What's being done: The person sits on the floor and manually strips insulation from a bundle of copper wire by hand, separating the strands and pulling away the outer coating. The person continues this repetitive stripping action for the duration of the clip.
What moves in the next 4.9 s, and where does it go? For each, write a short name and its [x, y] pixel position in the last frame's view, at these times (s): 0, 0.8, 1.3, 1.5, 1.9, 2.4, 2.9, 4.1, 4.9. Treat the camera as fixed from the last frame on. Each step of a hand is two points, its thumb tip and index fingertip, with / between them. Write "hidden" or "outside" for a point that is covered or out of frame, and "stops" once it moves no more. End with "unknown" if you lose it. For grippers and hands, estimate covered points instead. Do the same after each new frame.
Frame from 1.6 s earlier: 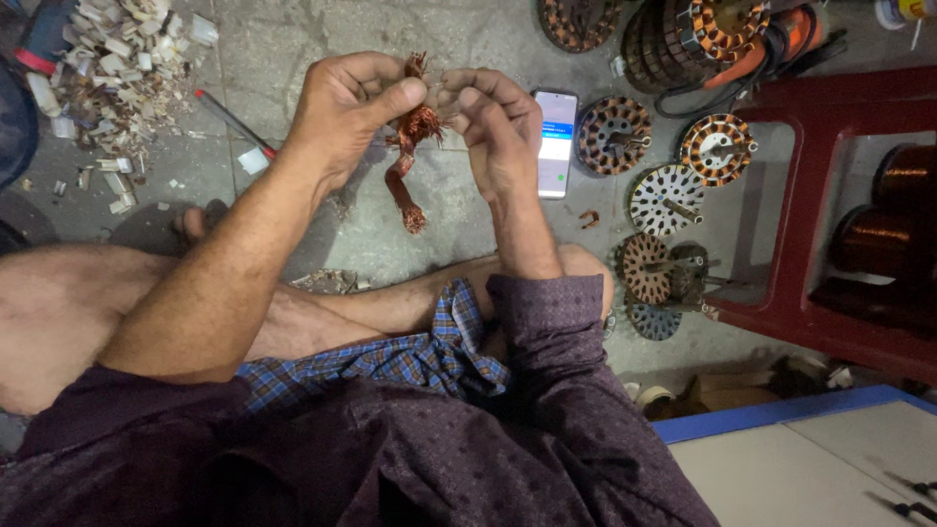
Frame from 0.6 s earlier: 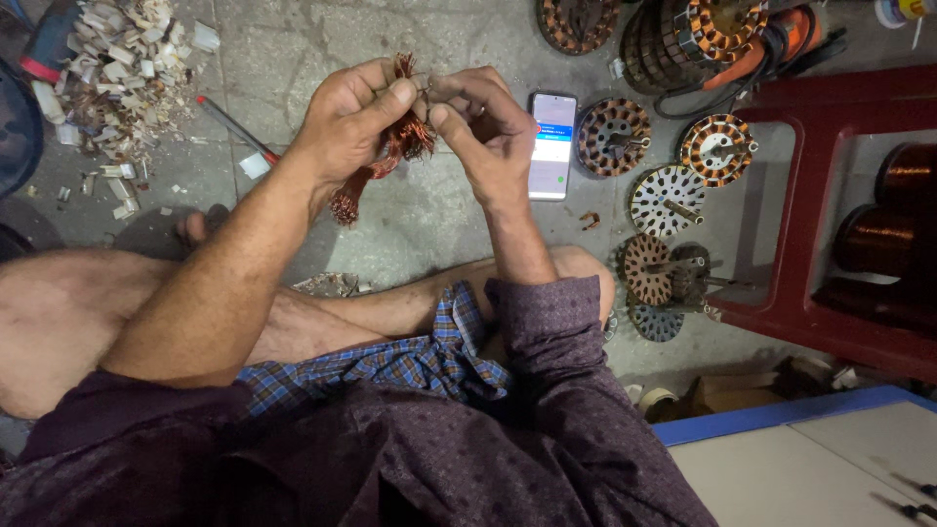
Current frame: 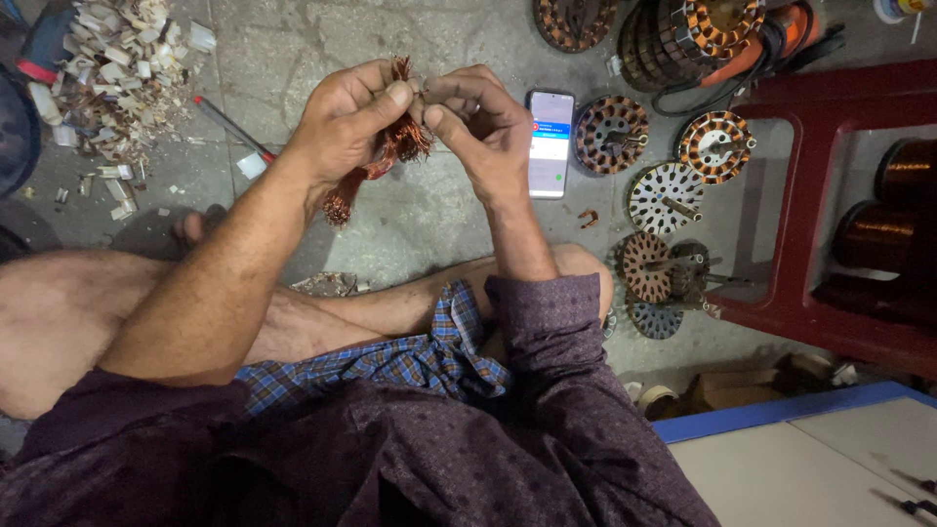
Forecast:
bundle of copper wire: [392, 143] [391, 143] [391, 141] [395, 143] [404, 145] [414, 151] [413, 149] [427, 152] [421, 145]
left hand: [401, 89]/[419, 92] [397, 85]/[417, 93] [403, 88]/[414, 90] [413, 95]/[425, 90] [413, 102]/[409, 106] [419, 105]/[422, 95] [420, 106]/[420, 101] [420, 99]/[406, 98] [366, 52]/[397, 64]
right hand: [428, 112]/[431, 86] [429, 114]/[434, 90] [431, 113]/[445, 87] [432, 112]/[435, 82] [431, 109]/[433, 93] [445, 120]/[447, 108] [454, 96]/[452, 97] [432, 105]/[442, 104] [440, 100]/[441, 96]

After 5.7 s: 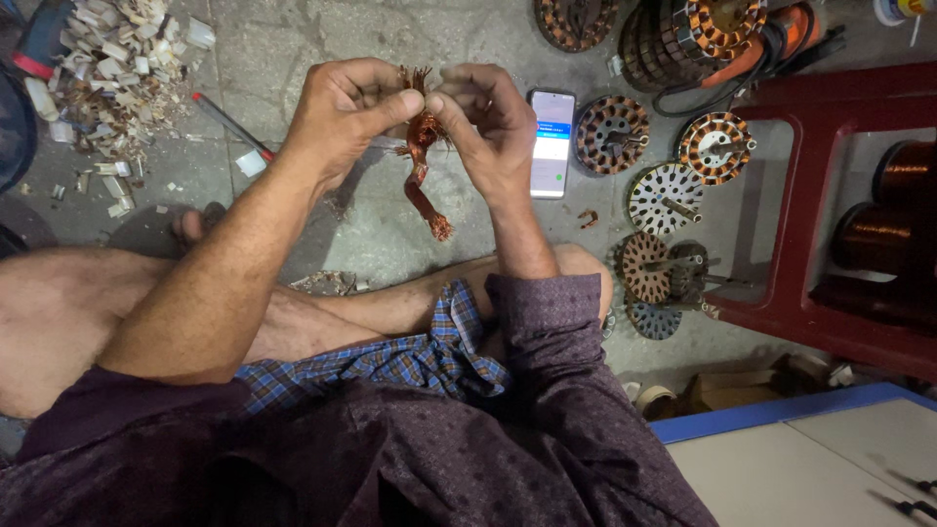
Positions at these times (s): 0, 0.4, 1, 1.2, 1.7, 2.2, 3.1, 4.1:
bundle of copper wire: [417, 145] [417, 146] [417, 150] [416, 151] [417, 148] [415, 150] [406, 148] [397, 163]
left hand: [414, 100]/[413, 94] [417, 103]/[417, 95] [422, 106]/[424, 94] [421, 103]/[423, 91] [425, 107]/[426, 91] [418, 104]/[417, 93] [418, 105]/[420, 93] [426, 120]/[425, 126]
right hand: [435, 101]/[450, 71] [437, 105]/[449, 76] [454, 97]/[457, 93] [462, 97]/[460, 92] [468, 108]/[473, 78] [438, 113]/[442, 102] [445, 109]/[456, 83] [442, 124]/[449, 120]

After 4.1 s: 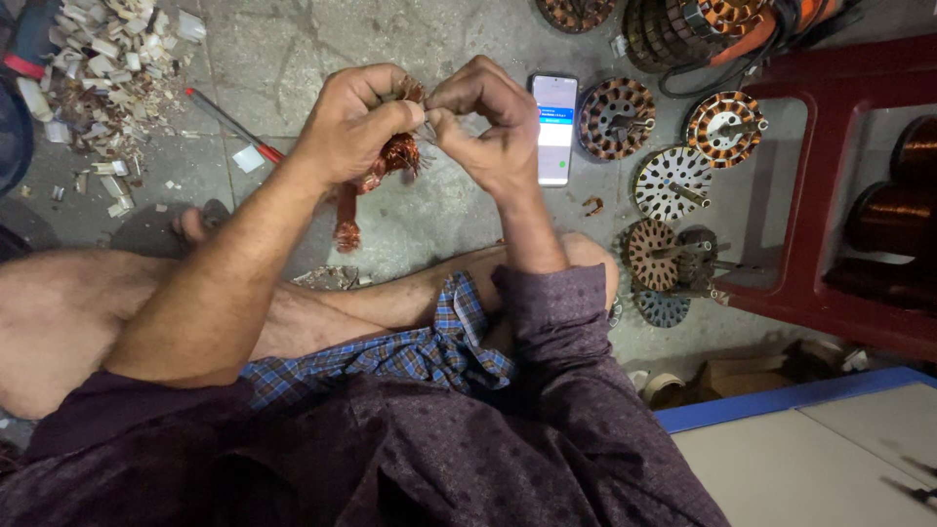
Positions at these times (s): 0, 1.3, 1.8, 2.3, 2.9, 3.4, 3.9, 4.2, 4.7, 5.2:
bundle of copper wire: [389, 155] [375, 167] [374, 169] [372, 171] [383, 156] [383, 164] [383, 159] [373, 170] [384, 154] [382, 153]
right hand: [435, 114]/[441, 109] [435, 117]/[447, 109] [439, 121]/[448, 119] [436, 127]/[445, 118] [442, 113]/[451, 109] [433, 119]/[444, 114] [430, 123]/[440, 117] [435, 110]/[448, 111] [456, 104]/[455, 91] [443, 111]/[431, 107]

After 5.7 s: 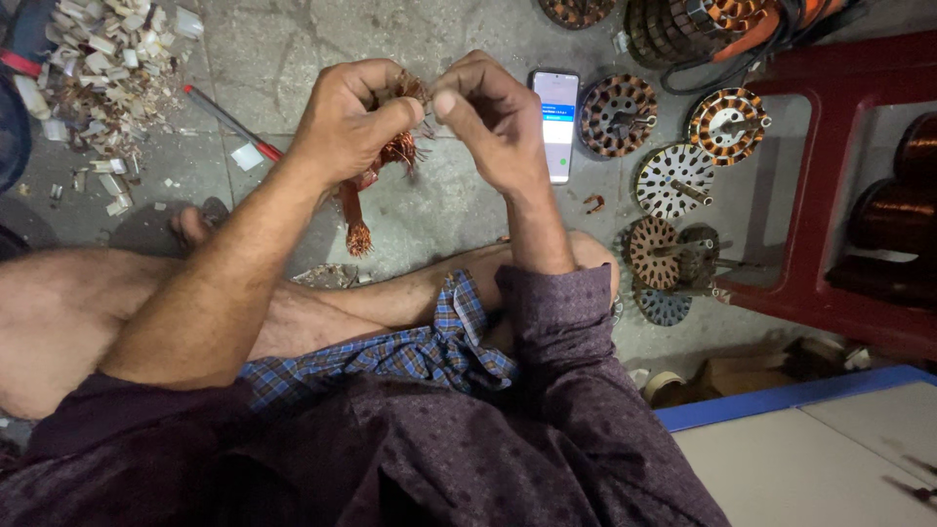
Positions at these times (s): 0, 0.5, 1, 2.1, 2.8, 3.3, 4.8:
left hand: [416, 110]/[416, 109] [423, 105]/[409, 108] [423, 105]/[411, 105] [418, 100]/[418, 97] [418, 97]/[418, 82] [417, 91]/[413, 81] [418, 94]/[420, 85]
right hand: [440, 100]/[439, 98] [433, 112]/[461, 25] [427, 113]/[478, 16] [443, 103]/[487, 8] [444, 97]/[477, 15] [438, 102]/[443, 78] [438, 91]/[441, 88]

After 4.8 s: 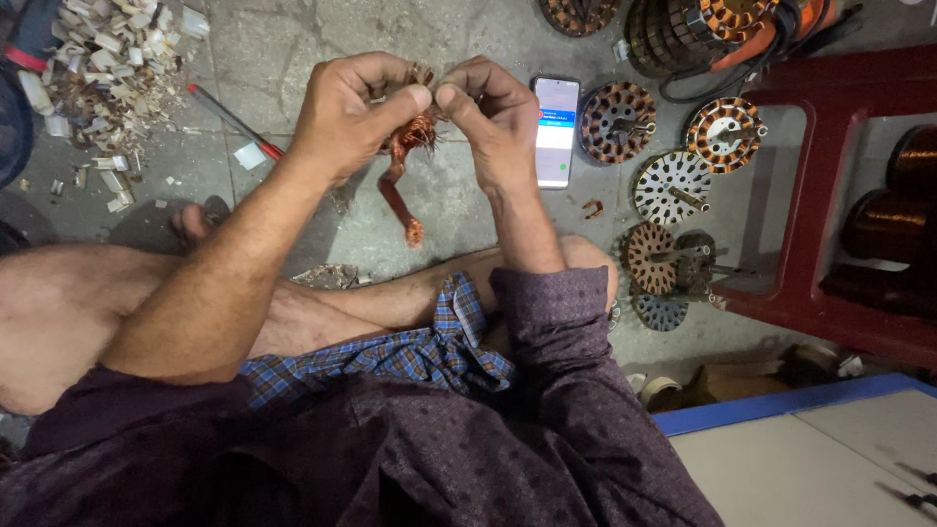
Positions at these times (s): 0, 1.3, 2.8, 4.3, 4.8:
right hand: [442, 94]/[446, 91] [438, 106]/[444, 69] [446, 101]/[449, 81] [447, 93]/[451, 83] [454, 106]/[462, 78]

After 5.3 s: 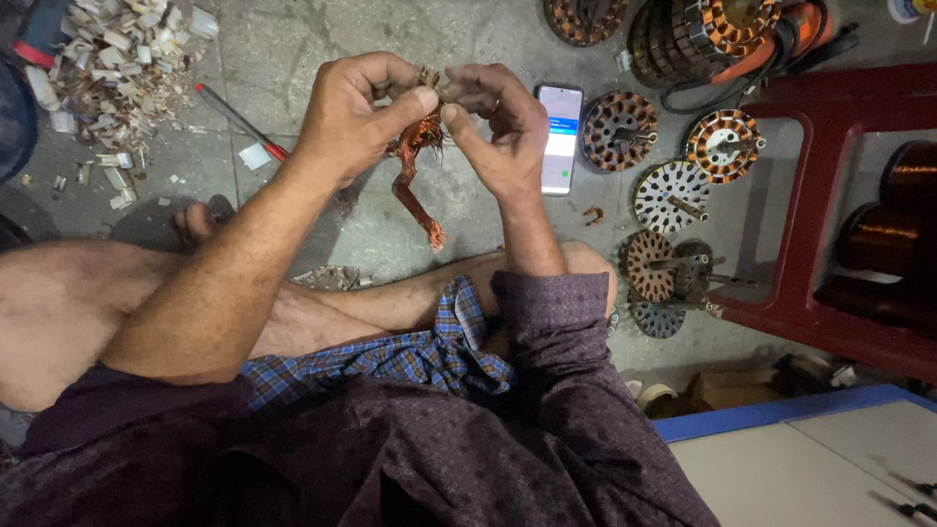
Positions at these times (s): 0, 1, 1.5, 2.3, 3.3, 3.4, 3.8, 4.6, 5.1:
bundle of copper wire: [411, 145] [413, 145] [417, 145] [421, 153] [401, 162] [397, 166] [400, 159] [406, 165] [404, 170]
left hand: [430, 97]/[426, 90] [430, 95]/[428, 92] [431, 95]/[427, 96] [448, 116]/[445, 105] [435, 122]/[431, 108] [436, 128]/[432, 110] [434, 121]/[425, 112] stops
right hand: [448, 110]/[458, 78] [457, 100]/[455, 78] [452, 102]/[455, 101] [469, 108]/[466, 109] [456, 113]/[453, 107] [457, 122]/[456, 114] [448, 117]/[449, 106] [450, 110]/[451, 108] [451, 113]/[455, 112]

